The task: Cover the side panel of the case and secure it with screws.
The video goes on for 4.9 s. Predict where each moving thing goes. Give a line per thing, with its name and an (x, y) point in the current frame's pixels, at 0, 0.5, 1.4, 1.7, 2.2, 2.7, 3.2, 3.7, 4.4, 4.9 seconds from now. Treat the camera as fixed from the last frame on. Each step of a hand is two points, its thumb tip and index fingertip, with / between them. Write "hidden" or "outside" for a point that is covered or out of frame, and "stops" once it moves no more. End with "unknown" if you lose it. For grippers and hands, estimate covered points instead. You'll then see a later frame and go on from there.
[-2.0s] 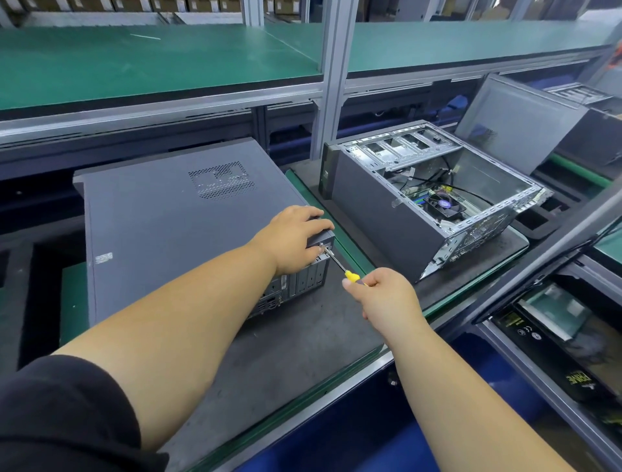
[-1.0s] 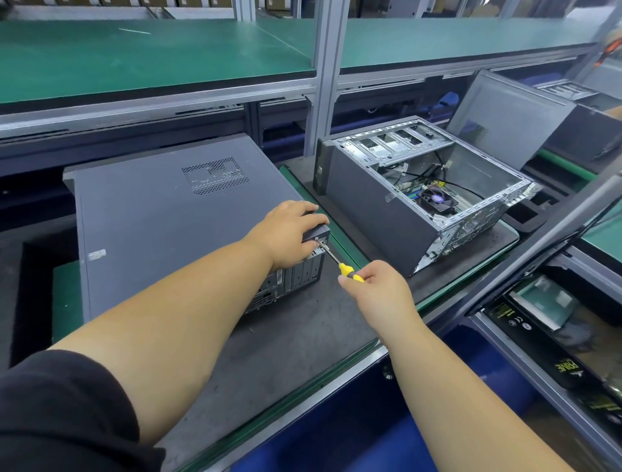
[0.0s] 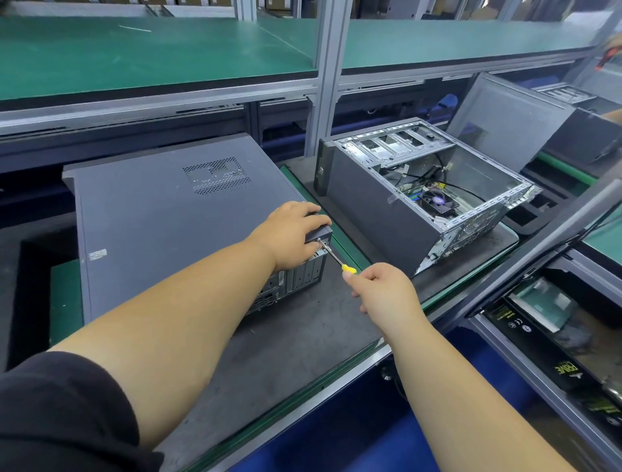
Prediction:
yellow and black screwdriver: (348, 270) (350, 269) (348, 273) (282, 311) outside outside hidden hidden hidden hidden
left hand: (319, 240)/(328, 218) (319, 239)/(328, 216) (292, 241)/(303, 218) (228, 304)/(236, 281) outside unknown
right hand: (349, 267)/(356, 286) (347, 270)/(360, 282) (350, 268)/(357, 291) (292, 322)/(289, 326) outside outside unknown

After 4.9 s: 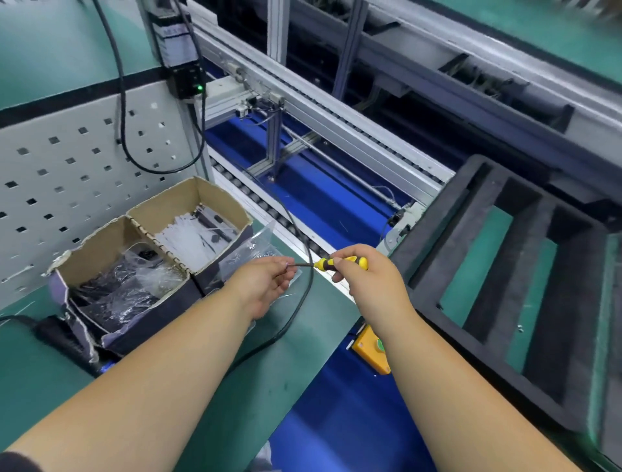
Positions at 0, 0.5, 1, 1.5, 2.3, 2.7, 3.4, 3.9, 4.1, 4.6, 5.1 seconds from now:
yellow and black screwdriver: (323, 265) (535, 327) outside outside outside outside outside outside outside outside outside
small silver screw: (294, 265) (453, 295) outside outside outside outside outside outside outside outside outside
left hand: (284, 267)/(293, 262) (444, 291)/(455, 293) outside outside outside outside outside stops
right hand: (338, 255)/(331, 257) (556, 332)/(558, 331) outside outside outside outside outside outside outside outside outside

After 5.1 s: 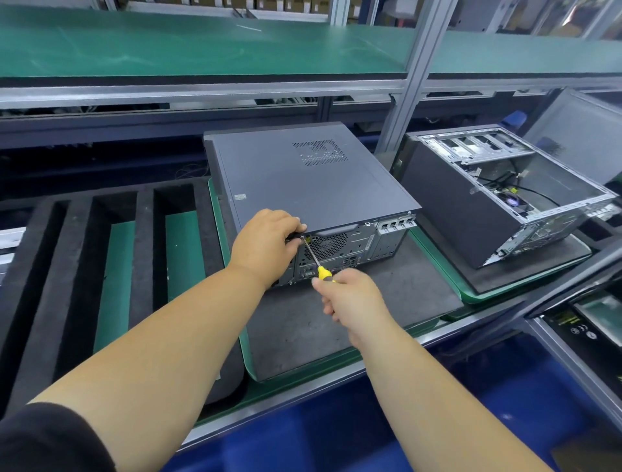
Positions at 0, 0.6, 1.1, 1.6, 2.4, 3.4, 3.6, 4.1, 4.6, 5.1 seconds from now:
right hand: (316, 277)/(326, 293) (325, 274)/(337, 294) (319, 276)/(328, 287) (314, 262)/(311, 284) (323, 271)/(335, 291) (312, 265)/(316, 282) (321, 266)/(318, 292) (319, 267)/(318, 290) (310, 265)/(308, 288) (319, 260)/(306, 284)

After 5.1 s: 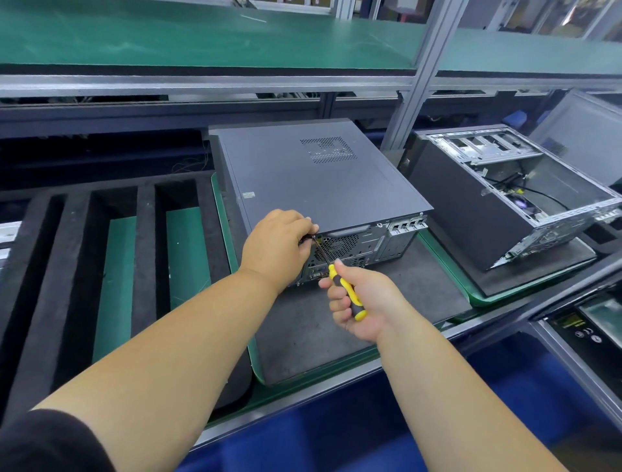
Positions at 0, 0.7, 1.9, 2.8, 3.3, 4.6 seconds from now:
yellow and black screwdriver: (334, 273) (386, 243) (217, 374) outside outside outside
left hand: (309, 237)/(310, 229) (269, 228)/(232, 209) (219, 388)/(214, 367) outside outside outside
right hand: (332, 262)/(320, 287) (384, 233)/(369, 254) (228, 358)/(219, 372) outside outside outside

